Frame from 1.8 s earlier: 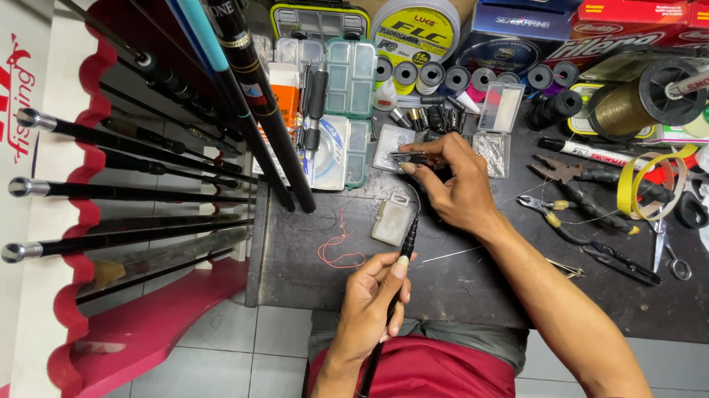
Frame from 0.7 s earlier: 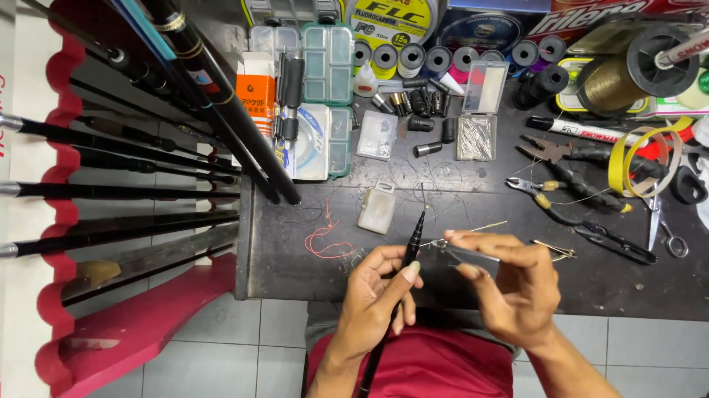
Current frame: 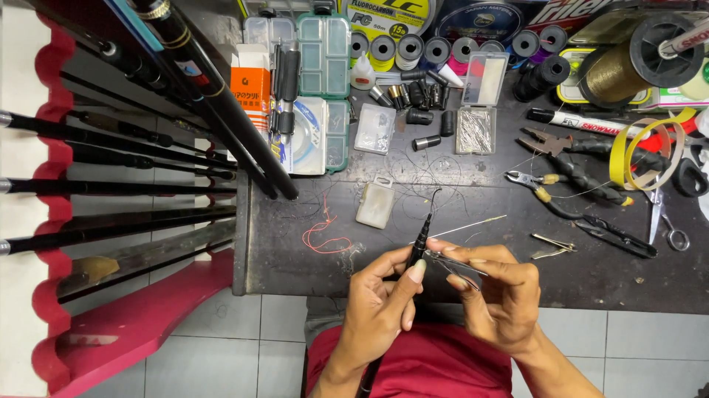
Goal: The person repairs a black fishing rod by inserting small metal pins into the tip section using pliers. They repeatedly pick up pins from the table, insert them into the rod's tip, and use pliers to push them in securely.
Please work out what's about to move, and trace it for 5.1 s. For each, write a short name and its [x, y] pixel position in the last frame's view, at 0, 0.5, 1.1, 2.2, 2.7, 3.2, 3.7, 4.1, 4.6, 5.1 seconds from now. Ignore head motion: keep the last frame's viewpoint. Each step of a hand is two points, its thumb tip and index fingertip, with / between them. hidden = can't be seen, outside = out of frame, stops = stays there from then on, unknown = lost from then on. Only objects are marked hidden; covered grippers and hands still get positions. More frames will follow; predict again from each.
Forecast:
black telescopic fishing rod: [397, 306] [397, 307] [397, 307] [396, 308] [396, 309] [397, 309] [398, 311] [387, 314] [381, 311] [379, 309]
silver nail-clipper-style pliers: [454, 265] [453, 266] [452, 266] [450, 266] [452, 267] [473, 262] [511, 226] [508, 182] [473, 174] [470, 173]
left hand: [420, 272]/[423, 251] [420, 274]/[424, 253] [419, 272]/[423, 254] [416, 268]/[426, 253] [416, 267]/[427, 254] [417, 267]/[429, 256] [423, 273]/[422, 237] [418, 270]/[413, 240] [410, 261]/[405, 240] [410, 263]/[406, 239]
right hand: [461, 281]/[479, 263] [459, 282]/[479, 267] [457, 283]/[476, 267] [456, 282]/[475, 269] [461, 284]/[475, 271] [471, 282]/[498, 267] [508, 243]/[541, 231] [499, 194]/[525, 183] [460, 183]/[481, 174] [458, 183]/[478, 172]

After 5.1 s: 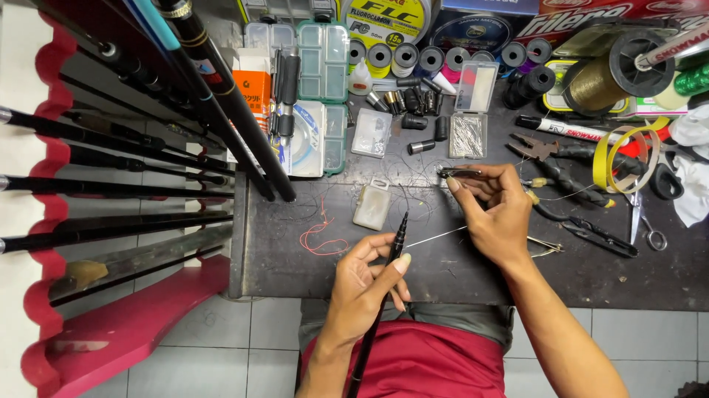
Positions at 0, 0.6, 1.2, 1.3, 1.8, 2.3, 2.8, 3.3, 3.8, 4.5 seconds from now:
black telescopic fishing rod: [378, 306] [378, 303] [373, 305] [372, 304] [372, 304] [370, 304] [371, 304] [392, 303] stops
silver nail-clipper-style pliers: [464, 175] [465, 176] [412, 140] [402, 141] [388, 143] [387, 143] [407, 141] [470, 242] [458, 254] [454, 256]
left hand: [408, 261]/[403, 238] [405, 269]/[401, 229] [376, 247]/[403, 240] [371, 240]/[405, 245] [384, 242]/[397, 259] [385, 242]/[399, 256] [383, 243]/[405, 248] [408, 257]/[418, 241] [418, 262]/[424, 245] [417, 263]/[423, 245]
right hand: [452, 184]/[471, 174] [457, 183]/[473, 177] [406, 151]/[419, 140] [394, 149]/[405, 137] [379, 150]/[388, 139] [378, 152]/[387, 139] [400, 151]/[410, 137] [471, 258]/[492, 245] [460, 269]/[480, 254] [455, 271]/[472, 257]

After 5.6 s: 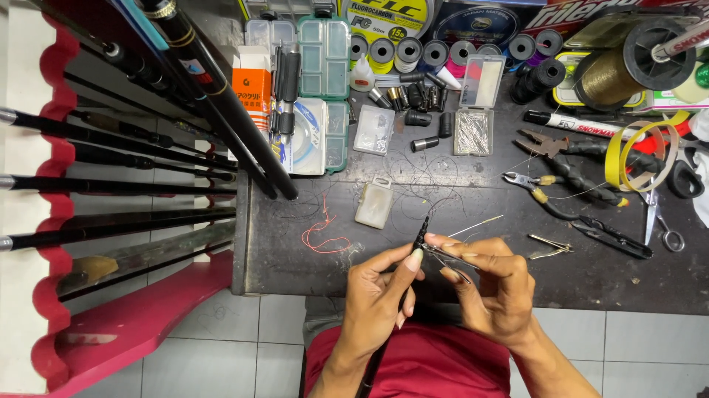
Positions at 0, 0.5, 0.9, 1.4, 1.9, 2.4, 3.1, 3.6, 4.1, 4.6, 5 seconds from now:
black telescopic fishing rod: [394, 307] [395, 308] [394, 308] [391, 309] [387, 309] [384, 305] [382, 304] [383, 305] [381, 306] [375, 309] [380, 304]
silver nail-clipper-style pliers: [451, 259] [456, 257] [482, 248] [493, 240] [501, 187] [474, 169] [477, 166] [477, 165] [472, 167] [409, 136] [392, 138]
left hand: [417, 260]/[424, 245] [415, 258]/[425, 246] [415, 261]/[427, 247] [411, 261]/[430, 249] [409, 260]/[417, 239] [405, 258]/[414, 236] [406, 256]/[413, 235] [408, 254]/[410, 237] [405, 255]/[407, 237] stops
right hand: [451, 273]/[469, 261] [454, 276]/[476, 262] [477, 267]/[508, 254] [487, 260]/[518, 246] [489, 201]/[518, 188] [463, 180]/[483, 167] [463, 176]/[484, 165] [467, 176]/[485, 166] [467, 174]/[484, 167] [402, 147]/[414, 135] [382, 145]/[391, 133]

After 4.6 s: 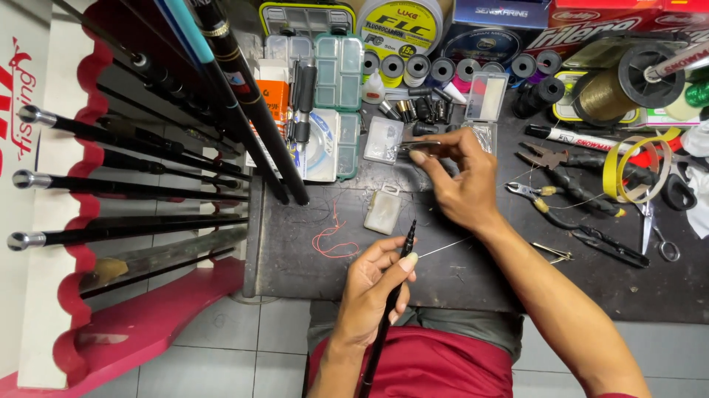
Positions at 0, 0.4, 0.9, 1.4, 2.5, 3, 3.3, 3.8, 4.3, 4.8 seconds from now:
black telescopic fishing rod: [388, 310] [392, 305] [388, 305] [387, 305] [403, 306] [403, 308] stops
silver nail-clipper-style pliers: [422, 145] [406, 147] [402, 150] [401, 150] [498, 206] [480, 244] [470, 252] [461, 260] stops
left hand: [411, 259]/[412, 242] [413, 259]/[417, 243] [410, 258]/[413, 242] [409, 257]/[413, 243] [426, 276]/[433, 238] [415, 257]/[436, 241] [419, 259]/[435, 245] [425, 262]/[436, 247] stops
right hand: [416, 155]/[427, 144] [396, 153]/[405, 142] [393, 156]/[400, 143] [392, 157]/[398, 143] [494, 218]/[524, 214] [479, 258]/[504, 252] [469, 267]/[493, 260] [461, 275]/[480, 259] stops

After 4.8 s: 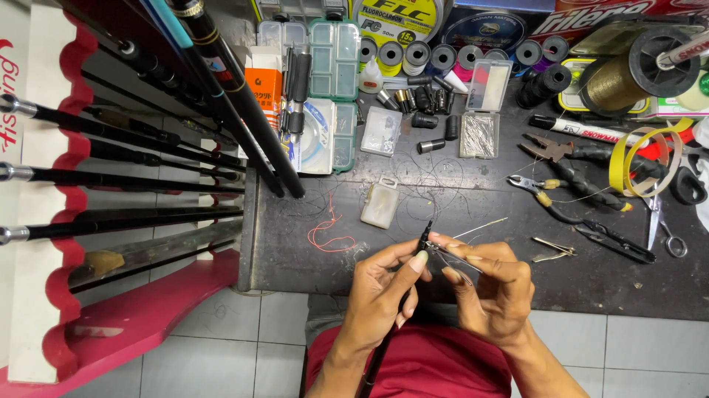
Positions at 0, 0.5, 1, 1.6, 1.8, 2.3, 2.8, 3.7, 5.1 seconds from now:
black telescopic fishing rod: [395, 310] [395, 310] [396, 310] [396, 310] [396, 310] [396, 311] [395, 310] [393, 311] [377, 311]
silver nail-clipper-style pliers: [453, 258] [452, 258] [452, 259] [478, 250] [490, 242] [481, 167] [479, 167] [480, 166] [398, 145]
left hand: [420, 260]/[433, 243] [419, 258]/[431, 243] [419, 257]/[432, 245] [417, 255]/[434, 247] [417, 255]/[433, 245] [427, 262]/[433, 244] [424, 261]/[432, 243] [423, 261]/[431, 243] [406, 259]/[415, 242]
right hand: [453, 275]/[475, 260] [452, 275]/[473, 263] [451, 277]/[472, 265] [472, 270]/[503, 257] [483, 259]/[517, 249] [476, 181]/[497, 166] [467, 179]/[486, 166] [471, 176]/[489, 168] [390, 151]/[398, 138]

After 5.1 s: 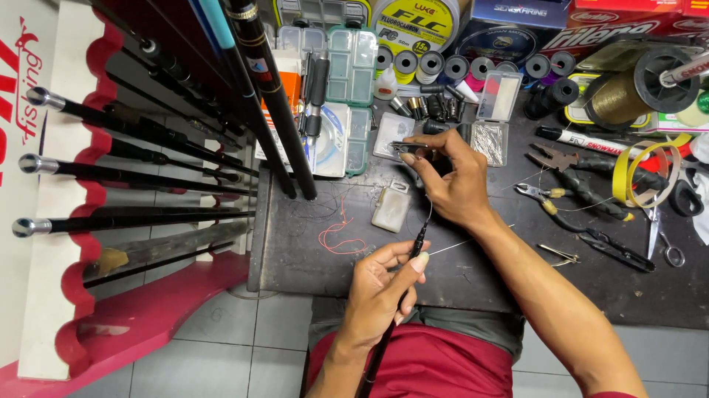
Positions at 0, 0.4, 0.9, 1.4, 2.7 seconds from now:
black telescopic fishing rod: [393, 312] [392, 310] [392, 310] [393, 313] [413, 316]
silver nail-clipper-style pliers: [415, 149] [415, 148] [415, 148] [432, 144] [493, 252]
left hand: [422, 260]/[430, 245] [421, 259]/[429, 244] [421, 258]/[429, 244] [423, 261]/[423, 240] [440, 287]/[441, 239]
right hand: [407, 155]/[416, 142] [406, 154]/[415, 144] [405, 154]/[414, 143] [428, 152]/[437, 142] [489, 267]/[516, 261]

